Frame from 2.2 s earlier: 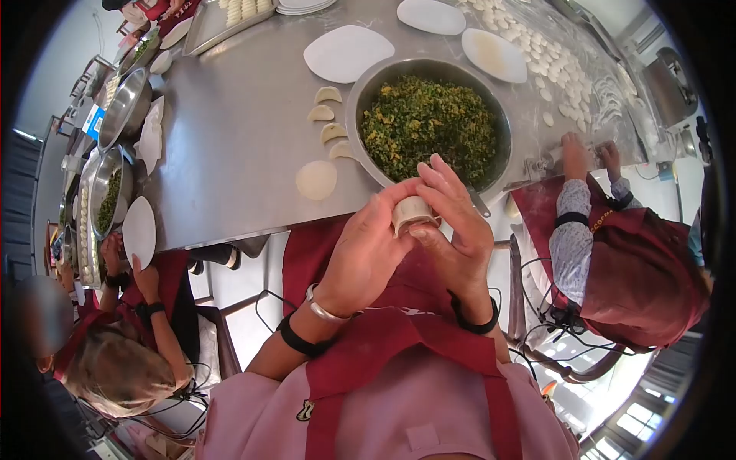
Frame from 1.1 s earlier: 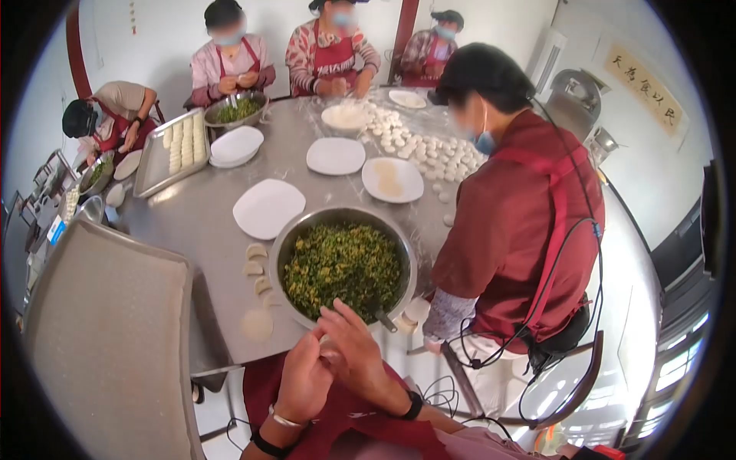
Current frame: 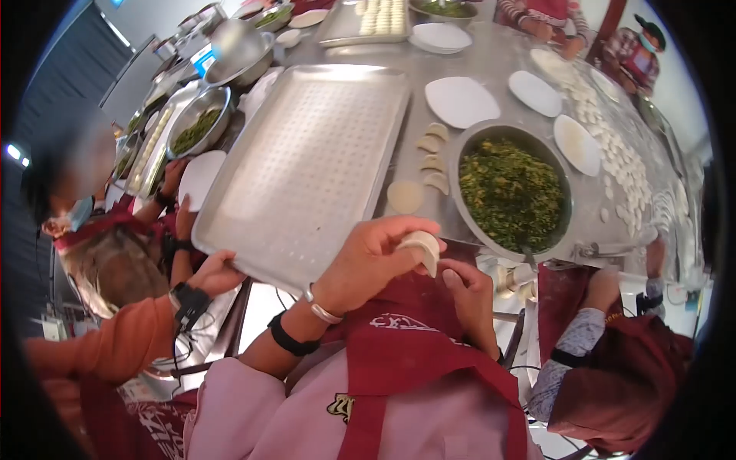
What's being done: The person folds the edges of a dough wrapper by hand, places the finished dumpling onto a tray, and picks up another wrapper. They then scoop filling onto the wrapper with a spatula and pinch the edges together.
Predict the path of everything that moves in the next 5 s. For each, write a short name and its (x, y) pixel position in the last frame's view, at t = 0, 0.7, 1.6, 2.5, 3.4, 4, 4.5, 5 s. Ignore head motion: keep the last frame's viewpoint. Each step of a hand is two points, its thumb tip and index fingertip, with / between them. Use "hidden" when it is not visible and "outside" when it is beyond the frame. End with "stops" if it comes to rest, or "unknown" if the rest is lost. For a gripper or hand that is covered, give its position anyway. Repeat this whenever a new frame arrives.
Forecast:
folded dumpling: (421, 248) (319, 214) (360, 248) (366, 242) stops
folded dumpling: (436, 182) (436, 182) (436, 182) (436, 182) (394, 170) (370, 231) (373, 220) (373, 220)
large perforated metal tray: (308, 167) (309, 159) (322, 160) (325, 154) stops
left hand: (420, 252)/(437, 230) (321, 219)/(327, 205) (355, 251)/(362, 240) (413, 181)/(418, 169) (384, 178)/(391, 167) (358, 235)/(370, 228) (363, 227)/(372, 205) (435, 161)/(440, 160)
right hand: (446, 272)/(439, 263) (359, 242)/(362, 225) (378, 227)/(377, 222) (431, 230)/(427, 225) stops

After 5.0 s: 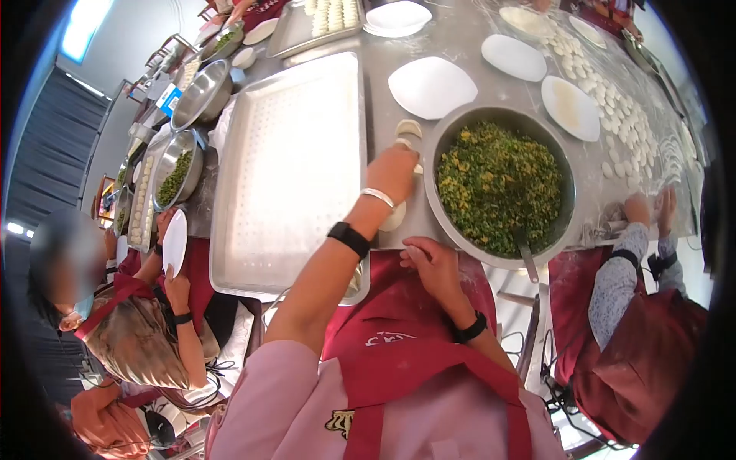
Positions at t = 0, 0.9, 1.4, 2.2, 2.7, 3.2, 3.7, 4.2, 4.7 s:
folded dumpling: (416, 168) (343, 244) (344, 256) (338, 236) stops
round dough wrapper: (393, 215) (393, 215) (393, 215) (393, 215) (404, 229) (416, 243) (426, 266) (401, 261) (385, 292)
left hand: (407, 168)/(412, 165) (336, 240)/(344, 229) (341, 245)/(348, 241) (337, 234)/(339, 214) (357, 281)/(362, 269) (331, 288)/(343, 296) (303, 269)/(319, 276) (315, 278)/(353, 293) (365, 281)/(388, 266)
right hand: (410, 249)/(405, 243) (410, 249)/(405, 243) (409, 249)/(404, 245) (406, 243)/(407, 230) (377, 248)/(371, 212) (410, 251)/(409, 235) (417, 270)/(417, 258) (390, 274)/(385, 255) (469, 289)/(480, 266)

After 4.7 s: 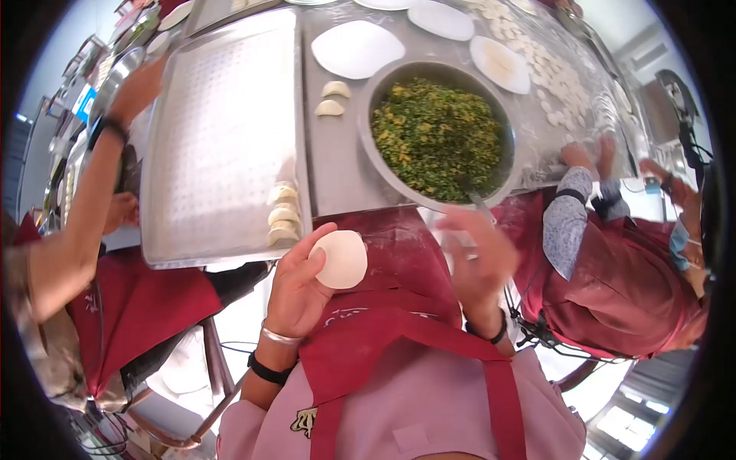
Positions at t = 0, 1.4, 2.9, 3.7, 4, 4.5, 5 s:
round dough wrapper: (339, 259) (366, 212) (370, 185) (376, 162) (409, 151) (412, 161) (425, 173)
metal filling spatula: (480, 204) (423, 145) (450, 151) (453, 143) (455, 146) (452, 173) (461, 173)
left hand: (319, 248)/(338, 229) (360, 204)/(376, 193) (365, 180)/(376, 164) (365, 154)/(377, 139) (394, 122)/(408, 111) (398, 128)/(419, 125) (406, 145)/(435, 147)
right hand: (435, 234)/(444, 207) (438, 143)/(440, 137) (461, 140)/(460, 141) (480, 139)/(475, 139) (482, 156)/(480, 148) (477, 196)/(478, 186) (502, 175)/(496, 173)

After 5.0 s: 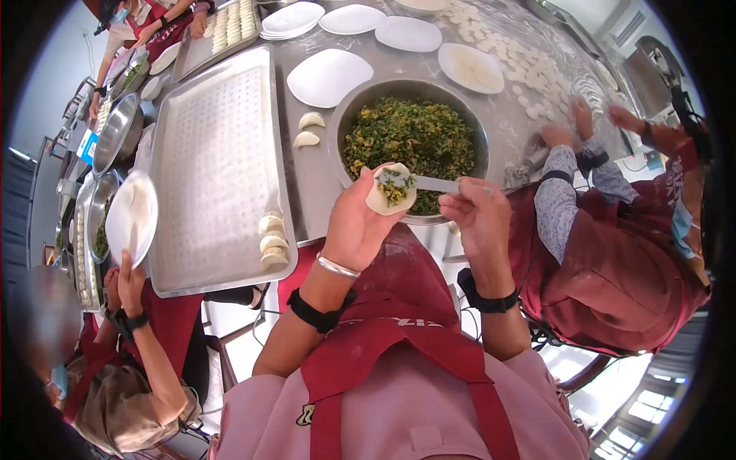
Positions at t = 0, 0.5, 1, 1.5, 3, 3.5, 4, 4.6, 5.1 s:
round dough wrapper: (391, 190) (380, 190) (372, 198) (337, 190) (368, 197) (371, 199) (381, 213) (392, 209) (385, 188)
metal filling spatula: (431, 184) (434, 188) (442, 174) (416, 161) (414, 187) (452, 205) hidden hidden hidden
left hand: (365, 167)/(394, 164) (352, 168)/(386, 167) (342, 176)/(378, 175) (310, 174)/(340, 168) (340, 175)/(374, 172) (353, 184)/(376, 174) (368, 199)/(387, 185) (384, 210)/(399, 194) (375, 193)/(380, 167)
right hand: (468, 180)/(463, 178) (468, 177)/(460, 176) (475, 167)/(469, 166) (429, 150)/(426, 152) (444, 174)/(436, 174) (448, 218)/(444, 201) (393, 236)/(389, 225) (397, 210)/(395, 200) (397, 188)/(399, 165)

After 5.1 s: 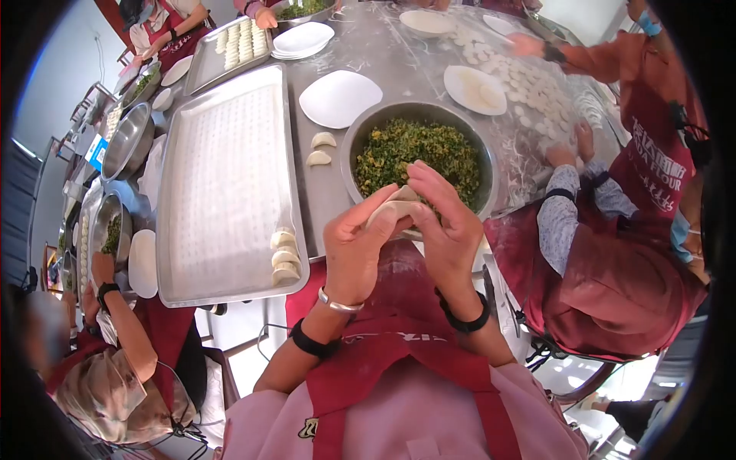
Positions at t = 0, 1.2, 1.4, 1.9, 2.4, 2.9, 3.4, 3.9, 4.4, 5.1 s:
round dough wrapper: (399, 206) (402, 215) (400, 218) (402, 223) (397, 230) (400, 229) (395, 235) (395, 242) (403, 249) (409, 264)
left hand: (390, 210)/(394, 186) (396, 224)/(398, 195) (394, 221)/(392, 194) (400, 227)/(402, 202) (397, 238)/(407, 212) (404, 241)/(402, 205) (403, 246)/(404, 213) (403, 257)/(404, 209) (402, 249)/(390, 202) (410, 263)/(413, 222)
right hand: (410, 206)/(412, 184) (409, 219)/(409, 196) (406, 222)/(410, 204) (414, 226)/(415, 205) (406, 237)/(406, 222) (410, 233)/(411, 216) (404, 240)/(407, 219) (398, 249)/(399, 235) (399, 245)/(401, 230) (395, 259)/(394, 243)

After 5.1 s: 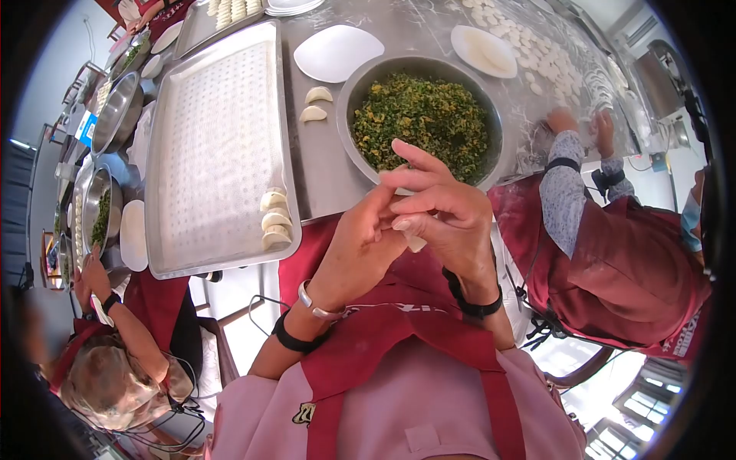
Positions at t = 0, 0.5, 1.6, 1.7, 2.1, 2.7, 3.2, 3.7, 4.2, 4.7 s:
round dough wrapper: (412, 230) (396, 212) (409, 204) (410, 207) (430, 215) (452, 278) (426, 278) (409, 227) (399, 224) (401, 235)
left hand: (413, 229)/(416, 182) (418, 216)/(416, 180) (391, 204)/(409, 167) (396, 207)/(415, 171) (412, 209)/(437, 181) (436, 244)/(477, 246) (410, 223)/(458, 234) (376, 221)/(411, 196) (371, 208)/(406, 199) (372, 206)/(415, 202)
right hand: (396, 224)/(395, 205) (394, 221)/(389, 196) (413, 208)/(420, 178) (416, 205)/(420, 188) (435, 218)/(435, 192) (454, 272)/(449, 265) (424, 271)/(423, 263) (407, 224)/(409, 210) (394, 213)/(395, 204) (389, 222)/(391, 207)

